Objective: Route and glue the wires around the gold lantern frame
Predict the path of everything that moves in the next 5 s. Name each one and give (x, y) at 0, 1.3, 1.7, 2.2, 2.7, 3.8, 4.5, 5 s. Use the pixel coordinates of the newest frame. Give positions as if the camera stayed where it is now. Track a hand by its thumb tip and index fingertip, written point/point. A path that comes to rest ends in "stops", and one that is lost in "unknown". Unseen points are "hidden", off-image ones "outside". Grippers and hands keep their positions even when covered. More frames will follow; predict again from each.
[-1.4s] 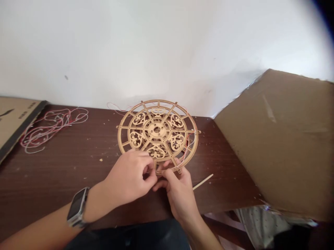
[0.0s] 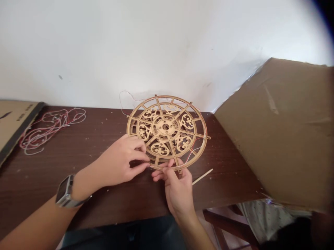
round gold lantern frame with red and white wires: (166, 131) (156, 134) (160, 134) (162, 132) (165, 131) (166, 130) (161, 132) (158, 132)
left hand: (149, 161)/(149, 165) (149, 171)/(139, 174) (151, 173)/(146, 177) (151, 170)/(147, 179) (148, 168)/(153, 173) (149, 167)/(151, 173) (143, 164)/(143, 169) (142, 165)/(143, 174)
right hand: (163, 164)/(168, 166) (158, 170)/(163, 170) (159, 171)/(164, 171) (157, 171)/(163, 174) (158, 168)/(163, 173) (159, 167)/(163, 169) (159, 168)/(164, 170) (158, 170)/(162, 171)

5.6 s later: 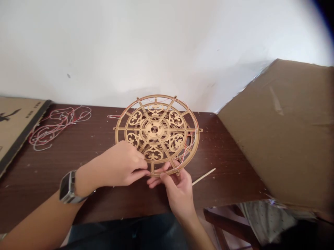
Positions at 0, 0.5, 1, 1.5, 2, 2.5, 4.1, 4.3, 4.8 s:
left hand: (149, 171)/(141, 175) (149, 170)/(140, 175) (149, 171)/(143, 177) (147, 164)/(150, 171) (144, 156)/(148, 161) (144, 163)/(146, 168) (148, 170)/(143, 176) (150, 171)/(142, 177) (152, 173)/(150, 181)

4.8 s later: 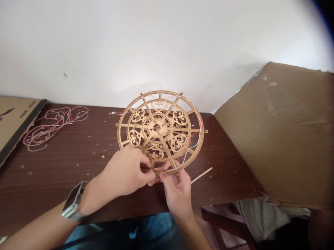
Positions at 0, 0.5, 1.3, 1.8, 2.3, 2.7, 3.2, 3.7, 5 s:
round gold lantern frame with red and white wires: (160, 130) (161, 129) (161, 129) (164, 127) (169, 128) (170, 127) (159, 126) (155, 123) (153, 125)
right hand: (160, 169)/(162, 170) (160, 167)/(161, 170) (160, 168)/(162, 171) (162, 166)/(166, 169) (166, 167)/(168, 170) (167, 170)/(170, 171) (169, 168)/(165, 161) (199, 146)/(179, 145) (224, 110)/(221, 114)

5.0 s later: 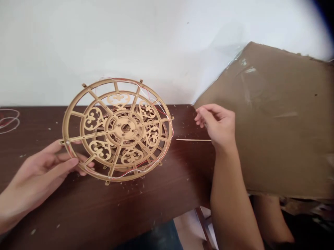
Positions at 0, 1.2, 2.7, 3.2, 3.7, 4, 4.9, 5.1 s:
round gold lantern frame with red and white wires: (120, 129) (131, 127) (120, 128) (124, 131) (129, 131) (131, 131) (133, 130) (135, 131)
left hand: (82, 156)/(84, 146) (87, 154)/(91, 134) unknown
right hand: (199, 107)/(196, 112) (174, 116)/(165, 122) (173, 114)/(166, 126) (174, 116)/(169, 128) (176, 118)/(172, 129) (176, 119)/(172, 131) (180, 119)/(174, 129) (183, 119)/(176, 129)

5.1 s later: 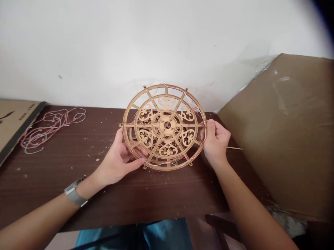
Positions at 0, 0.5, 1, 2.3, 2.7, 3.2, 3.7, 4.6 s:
round gold lantern frame with red and white wires: (165, 126) (169, 121) (169, 121) (164, 120) (156, 116) (159, 118) stops
left hand: (148, 159)/(134, 128) (146, 159)/(139, 134) (146, 158)/(138, 134) (147, 156)/(135, 131) (140, 151)/(130, 124) (143, 154)/(131, 127) stops
right hand: (211, 118)/(202, 130) (219, 118)/(206, 126) (221, 118)/(207, 125) (216, 118)/(204, 127) (201, 131)/(194, 118) (185, 154)/(192, 133) (186, 155)/(194, 134) (188, 153)/(193, 135)

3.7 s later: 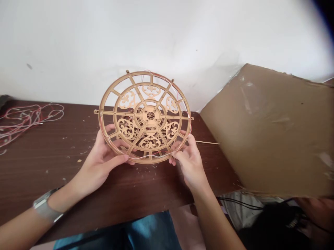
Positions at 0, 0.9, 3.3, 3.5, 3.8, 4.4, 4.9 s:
round gold lantern frame with red and white wires: (147, 117) (147, 117) (149, 122) (154, 126) (159, 126) (160, 129) (159, 130)
blue hot glue gun: hidden hidden hidden (280, 206) (237, 164) (237, 169) (234, 168)
left hand: (130, 154)/(118, 126) (129, 153)/(118, 125) (131, 159)/(121, 132) (133, 163)/(125, 134) (135, 167)/(127, 136) (138, 168)/(130, 138) (138, 169)/(128, 142)

